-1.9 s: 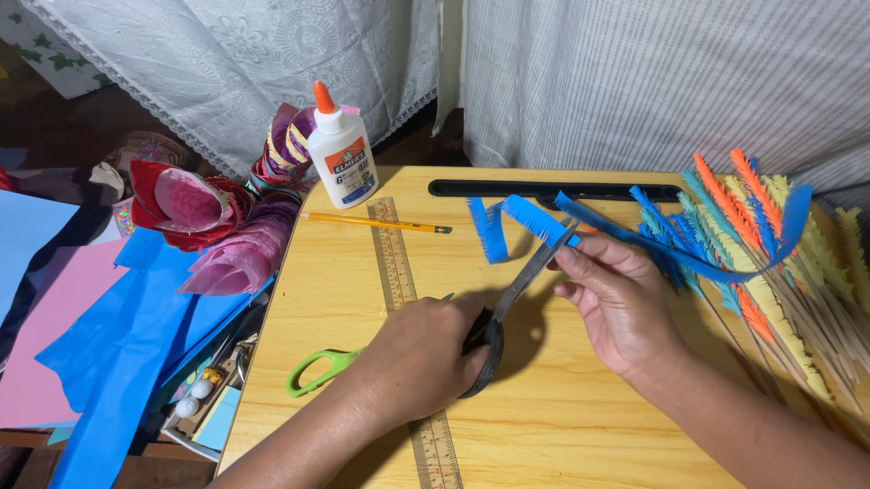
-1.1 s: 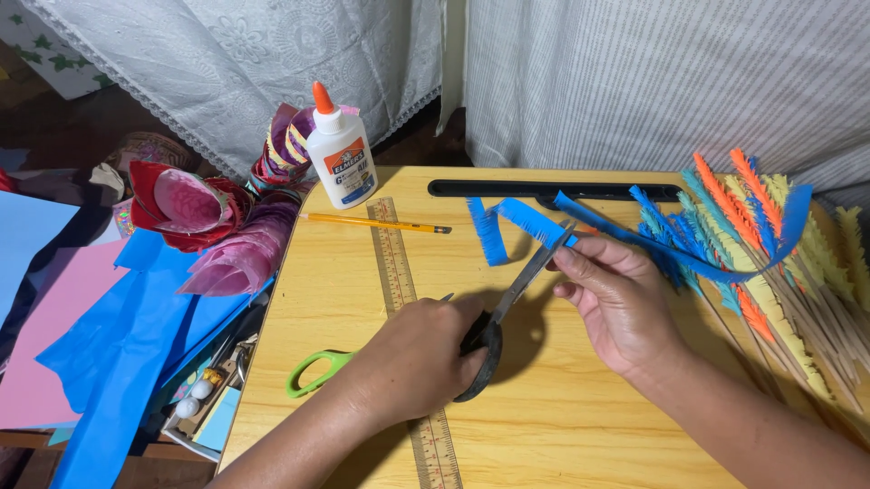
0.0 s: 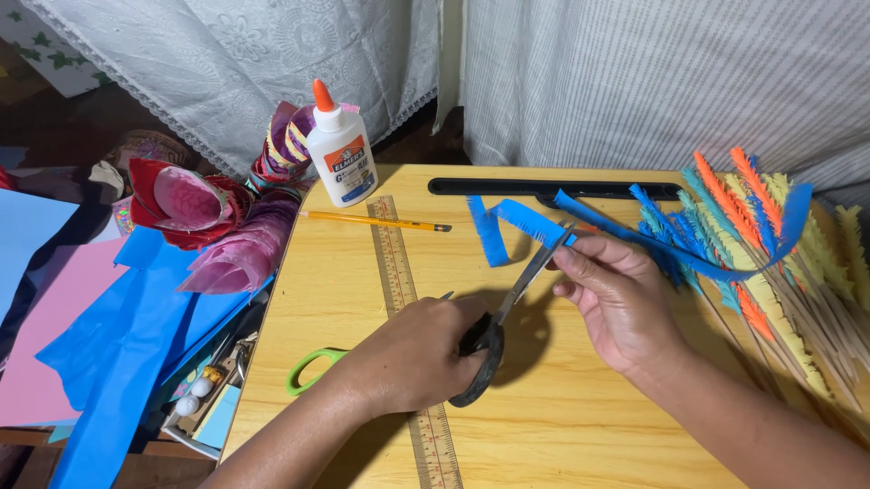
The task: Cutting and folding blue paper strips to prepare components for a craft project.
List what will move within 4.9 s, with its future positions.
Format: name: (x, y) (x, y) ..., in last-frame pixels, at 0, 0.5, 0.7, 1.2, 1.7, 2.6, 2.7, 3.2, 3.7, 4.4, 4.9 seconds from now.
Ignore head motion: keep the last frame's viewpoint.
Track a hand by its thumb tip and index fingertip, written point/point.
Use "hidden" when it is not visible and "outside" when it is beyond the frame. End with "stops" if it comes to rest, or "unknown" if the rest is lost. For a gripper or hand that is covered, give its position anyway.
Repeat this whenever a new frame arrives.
fringed blue paper strip: (511, 211) (514, 209) (512, 210) (510, 231) (514, 214) (519, 214) (519, 214) (516, 213) (519, 211) stops
left hand: (481, 351)/(467, 359) (478, 348)/(468, 356) (472, 347)/(461, 351) (465, 348)/(450, 345) stops
right hand: (559, 260)/(565, 253) (563, 259)/(570, 256) (565, 255)/(575, 243) (569, 270)/(559, 239) (569, 270)/(559, 240) (563, 272)/(557, 246) (564, 272)/(558, 244) stops

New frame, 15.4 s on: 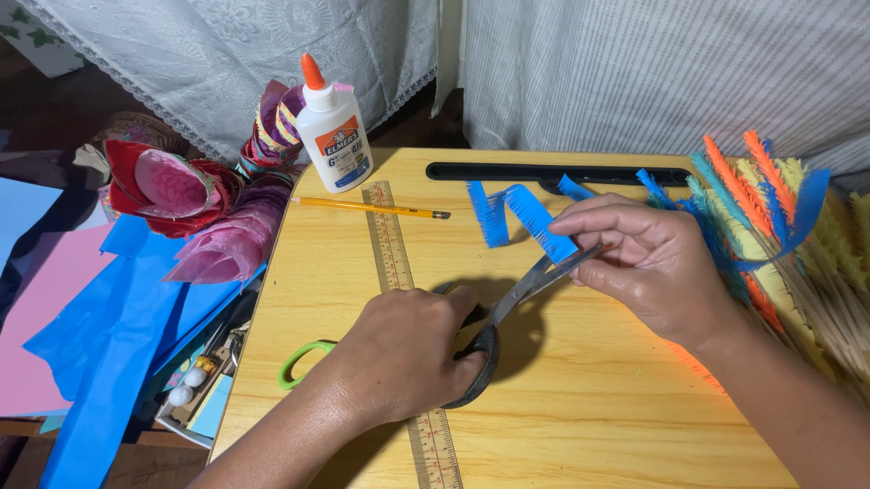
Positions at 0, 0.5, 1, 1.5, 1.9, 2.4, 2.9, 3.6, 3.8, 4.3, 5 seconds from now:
fringed blue paper strip: (521, 200) (518, 199) (521, 198) (520, 198) (516, 203) (530, 190) (541, 179) (521, 197) (518, 200) stops
right hand: (571, 271)/(557, 232) (573, 273)/(554, 230) (571, 274)/(556, 230) (574, 270)/(556, 232) (572, 262)/(553, 232) (585, 249)/(566, 216) (595, 238)/(574, 206) (577, 270)/(553, 223) (574, 270)/(551, 227) (570, 276)/(551, 234) (569, 280)/(551, 234)

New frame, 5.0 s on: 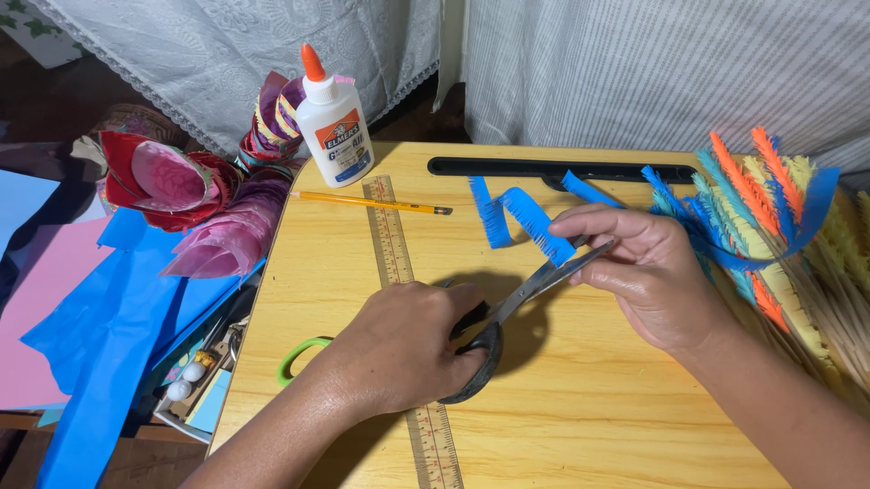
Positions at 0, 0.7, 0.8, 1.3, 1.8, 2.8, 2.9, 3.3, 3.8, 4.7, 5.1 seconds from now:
black-handled scissors: (506, 308) (506, 308) (506, 309) (506, 310) (506, 311) (506, 310) (506, 311) (483, 306) (485, 356) (488, 381) (488, 381)
fringed blue paper strip: (518, 201) (518, 201) (520, 200) (527, 198) (525, 202) (524, 201) (523, 201) (532, 195) (542, 184) (508, 266) (510, 297)
left hand: (478, 346)/(459, 340) (480, 348)/(461, 338) (480, 347)/(464, 337) (478, 349)/(464, 337) (479, 350)/(463, 340) (480, 351)/(462, 343) (479, 350)/(461, 343) (458, 343)/(440, 324) (452, 368)/(452, 330) (498, 311)/(523, 247) (526, 331)/(543, 291)
right hand: (573, 278)/(556, 231) (571, 275)/(555, 231) (572, 274)/(557, 229) (574, 271)/(560, 232) (575, 271)/(562, 234) (572, 274)/(561, 234) (570, 271)/(560, 234) (581, 256)/(560, 225) (587, 236)/(573, 209) (592, 254)/(559, 256) (598, 290)/(559, 276)

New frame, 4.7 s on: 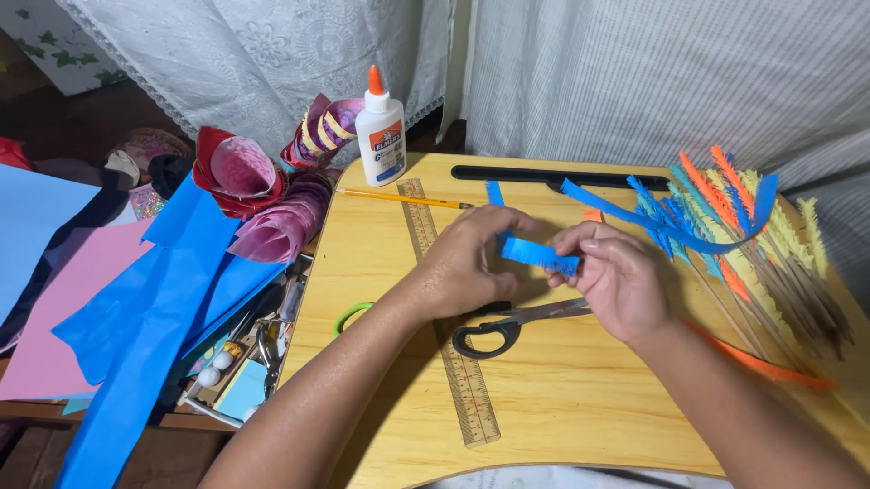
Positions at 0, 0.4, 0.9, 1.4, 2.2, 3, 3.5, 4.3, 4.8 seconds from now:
fringed blue paper strip: (522, 250) (526, 270) (507, 257) (506, 261) (530, 250) (519, 273) stops
left hand: (516, 282)/(536, 230) (543, 290)/(557, 254) (532, 271)/(533, 254) (543, 283)/(544, 254) (536, 269)/(540, 230) (530, 284)/(536, 271) (540, 290)/(543, 283) (536, 288)/(537, 268) (542, 297)/(542, 277)
right hand: (589, 241)/(562, 245) (596, 265)/(563, 259) (559, 286)/(562, 232) (555, 274)/(551, 256) (590, 242)/(589, 224) (549, 293)/(557, 239) (553, 288)/(551, 270) (556, 285)/(555, 272) (559, 283)/(558, 273)

